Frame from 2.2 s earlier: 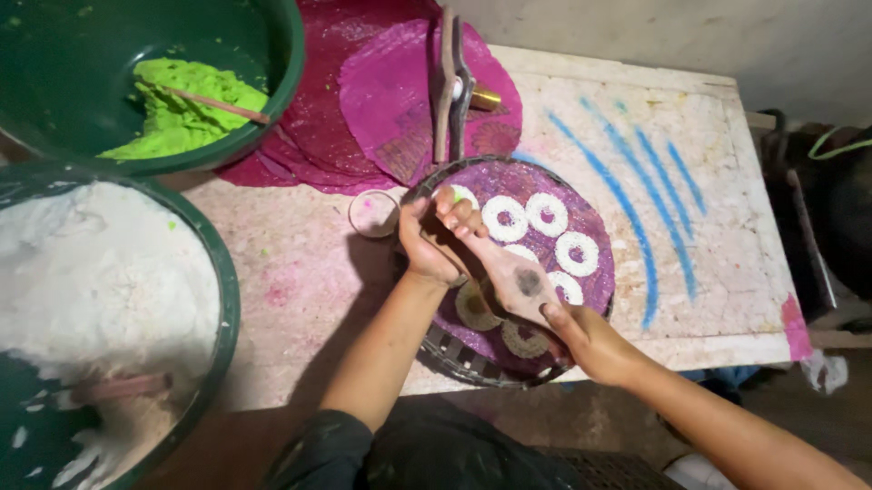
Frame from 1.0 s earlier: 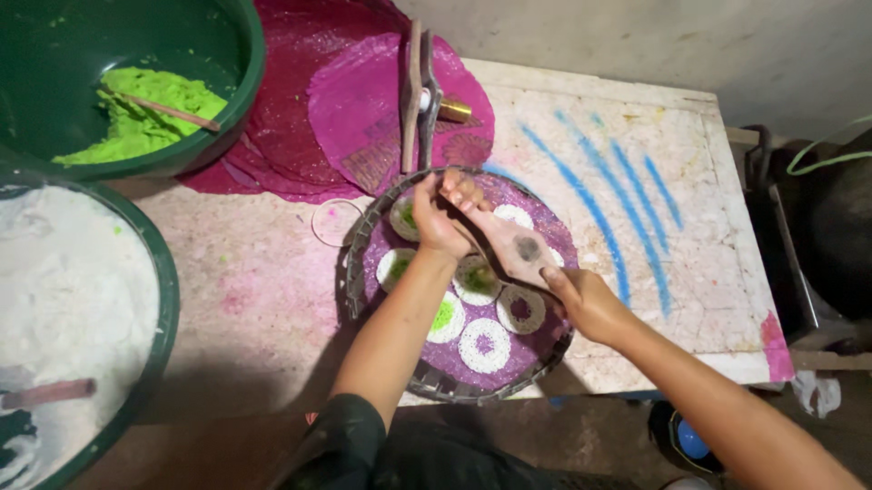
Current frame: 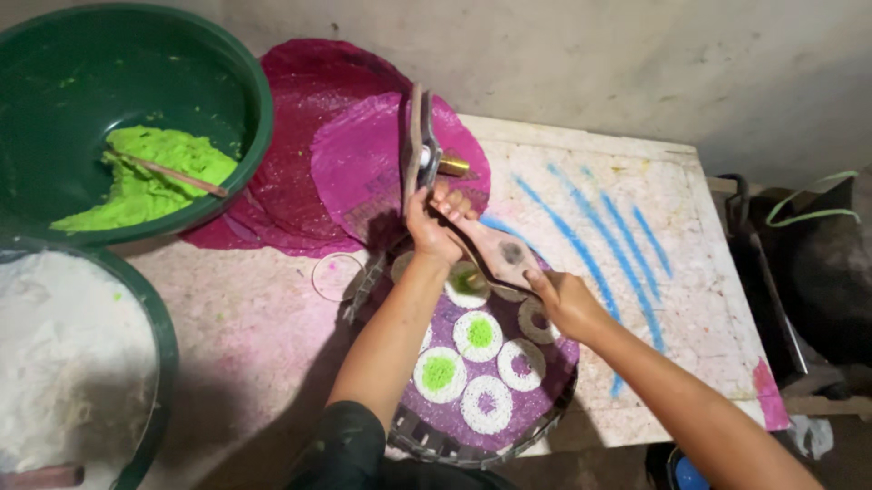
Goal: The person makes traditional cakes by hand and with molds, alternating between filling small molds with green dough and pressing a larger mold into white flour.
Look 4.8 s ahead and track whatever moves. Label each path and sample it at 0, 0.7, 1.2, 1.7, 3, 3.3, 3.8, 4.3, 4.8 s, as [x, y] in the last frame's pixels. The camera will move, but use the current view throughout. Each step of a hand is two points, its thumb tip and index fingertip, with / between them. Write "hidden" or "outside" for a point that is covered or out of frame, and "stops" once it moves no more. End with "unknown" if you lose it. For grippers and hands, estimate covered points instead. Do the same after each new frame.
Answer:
wooden press with brass tube and green dough: [499, 257] [543, 263] [560, 284] [581, 309] [656, 322] [618, 347] outside outside outside
left hand: [424, 183]/[436, 199] [483, 186]/[488, 205] [505, 195]/[511, 212] [529, 231]/[530, 245] [523, 347]/[544, 322] [559, 387]/[587, 323] outside outside outside
right hand: [529, 274]/[538, 302] [575, 279]/[576, 298] [589, 306]/[581, 334] [616, 335]/[612, 354] [680, 371]/[633, 377] [649, 424]/[625, 411] outside outside [36, 165]/[37, 105]

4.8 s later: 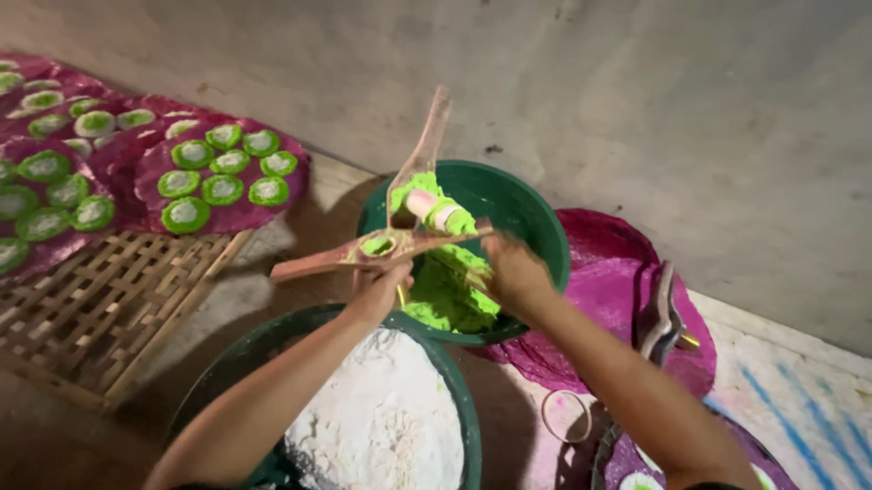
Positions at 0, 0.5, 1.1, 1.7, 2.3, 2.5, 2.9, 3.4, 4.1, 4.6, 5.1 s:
wooden press with brass tube and green dough: [395, 238] [388, 241] [392, 243] [428, 265] [417, 255] [443, 264] [415, 239] [395, 223] [397, 229] stops
wooden-handled green dough spatula: [477, 282] [471, 299] [462, 325] [499, 280] [484, 253] [471, 275] [497, 263] [479, 298] [503, 315] stops
left hand: [412, 260]/[414, 260] [416, 243]/[398, 233] [417, 244]/[408, 237] [445, 290]/[440, 260] [428, 268]/[423, 245] [455, 294]/[453, 246] [436, 250]/[418, 231] [408, 237]/[385, 206] stops
right hand: [471, 276]/[486, 240] [472, 298]/[465, 293] [473, 344]/[456, 327] [531, 287]/[519, 282] [541, 280]/[538, 272] [499, 291]/[496, 283] [525, 288]/[527, 275] [482, 316]/[479, 307] [443, 398]/[440, 392] [492, 389]/[488, 386] [471, 338]/[465, 317]

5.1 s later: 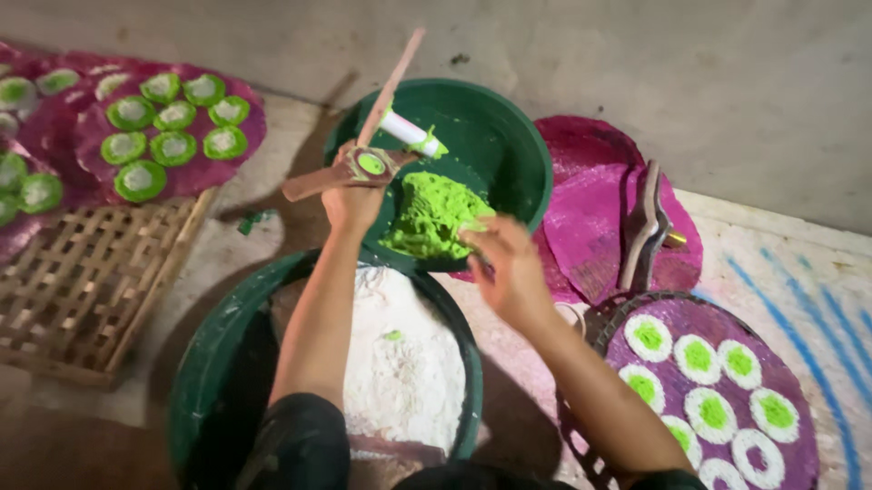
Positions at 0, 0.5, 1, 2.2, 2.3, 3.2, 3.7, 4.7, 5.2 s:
wooden press with brass tube and green dough: [368, 161] [372, 159] [375, 161] [362, 145] [362, 133] outside outside outside [839, 489]
left hand: [392, 167]/[359, 140] [393, 170]/[359, 140] [393, 169]/[360, 142] [384, 156]/[360, 139] [387, 147]/[375, 131] outside outside [861, 440]/outside [786, 385]/[811, 406]
right hand: [466, 260]/[457, 240] [437, 323]/[436, 316] [397, 329]/[397, 316] [461, 235]/[447, 213] [474, 226]/[461, 194] outside outside outside outside

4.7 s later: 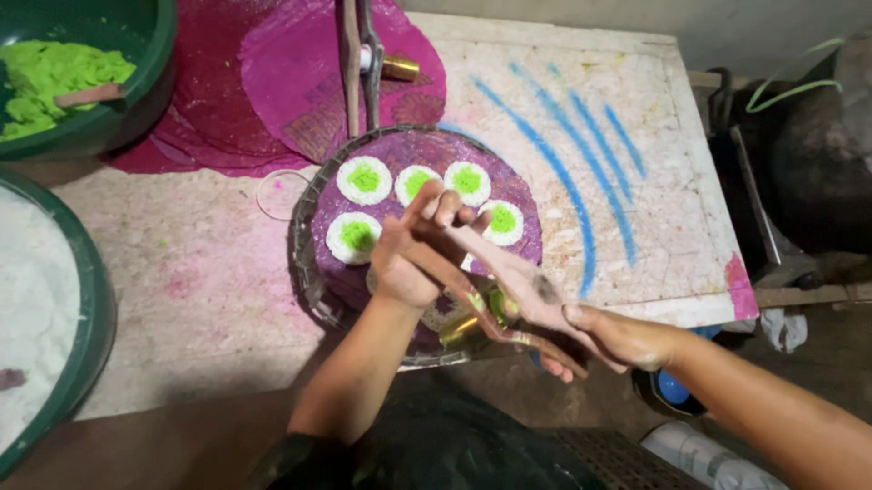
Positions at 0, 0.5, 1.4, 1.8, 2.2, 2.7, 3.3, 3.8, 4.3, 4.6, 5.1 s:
wooden press with brass tube and green dough: [507, 297] [498, 278] [531, 248] [527, 245] [429, 296] [222, 321] [246, 276] stops
round purple mat with white and green cakes: [425, 231] [425, 231] [425, 231] [425, 231] [425, 231] [425, 231] [425, 231] [430, 243] [491, 218] [630, 158] [665, 128]
left hand: [387, 224]/[430, 204] [385, 195]/[408, 210] [439, 152]/[458, 169] [437, 157]/[459, 173] [365, 210]/[368, 166] [206, 220]/[211, 213] [258, 216]/[226, 180] [325, 230]/[314, 220] [445, 162]/[453, 148] [618, 99]/[623, 84] [653, 88]/[656, 77]
right hand: [567, 302]/[544, 354] [534, 297]/[542, 334] [579, 263]/[575, 304] [563, 260]/[568, 299] [495, 335]/[463, 317] [552, 252]/[550, 244] [548, 266]/[551, 258] [532, 221]/[537, 215] [613, 174]/[615, 182] [769, 116]/[769, 122] [788, 98]/[819, 84]

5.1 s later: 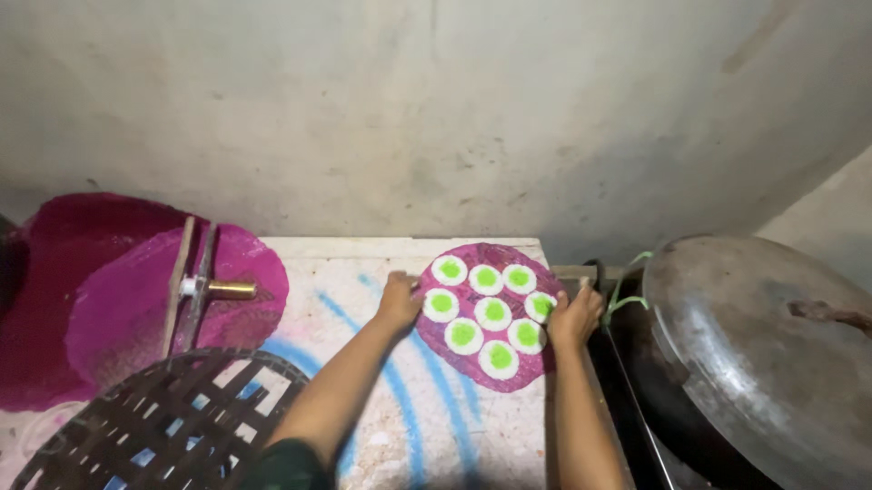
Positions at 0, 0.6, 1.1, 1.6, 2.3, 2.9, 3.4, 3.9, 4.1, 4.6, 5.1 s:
round purple mat with white and green cakes: [490, 314] [471, 295] stops
round dark woven bamboo tray: [170, 442] outside outside stops
bunch of round pink mesh mats: [157, 306] [157, 306] [157, 306] [157, 306] [131, 313] [142, 323] [66, 257] [255, 386] [217, 470] [201, 471] outside
left hand: [424, 296]/[426, 285] outside outside outside outside outside outside outside outside/[22, 487] outside outside
right hand: [561, 294]/[585, 279] [322, 417]/[326, 389] [117, 405]/[124, 377] [14, 372]/[46, 361] outside/[4, 346] [42, 337]/[49, 333] outside [281, 424]/[290, 408] outside/[287, 459] outside/[273, 455] outside

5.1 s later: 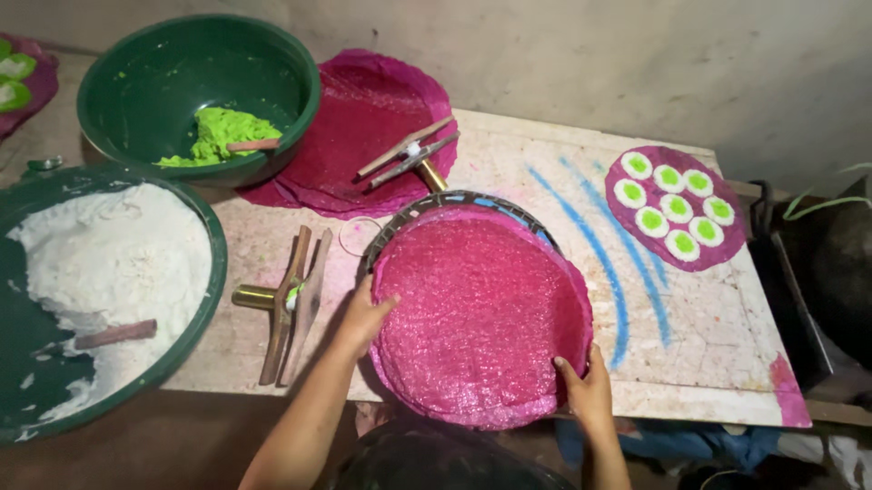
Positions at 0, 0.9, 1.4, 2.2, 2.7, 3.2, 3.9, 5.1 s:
wooden press with brass tube and white plunger: [411, 152] [411, 152] [411, 152] [411, 152] [406, 141] [530, 199] [435, 261] [422, 237]
bunch of round pink mesh mats: [480, 316] [480, 296] [488, 285] [485, 297] stops
small thin ring mold: [360, 235] [360, 235] [360, 235] [360, 235] [360, 235] [360, 236] [393, 261] [418, 264]
left hand: [398, 296]/[388, 272] [380, 306]/[396, 297] [393, 316]/[408, 307] [330, 329]/[329, 302] [301, 290]/[305, 267] [347, 239]/[348, 242] [333, 185]/[379, 183] [333, 176]/[351, 198]
right hand: [554, 358]/[568, 338] [558, 342]/[567, 316] [560, 335]/[576, 305] [396, 192]/[399, 183] [396, 155]/[384, 146] [544, 280]/[504, 247] [489, 270]/[474, 309] [452, 243]/[462, 258]

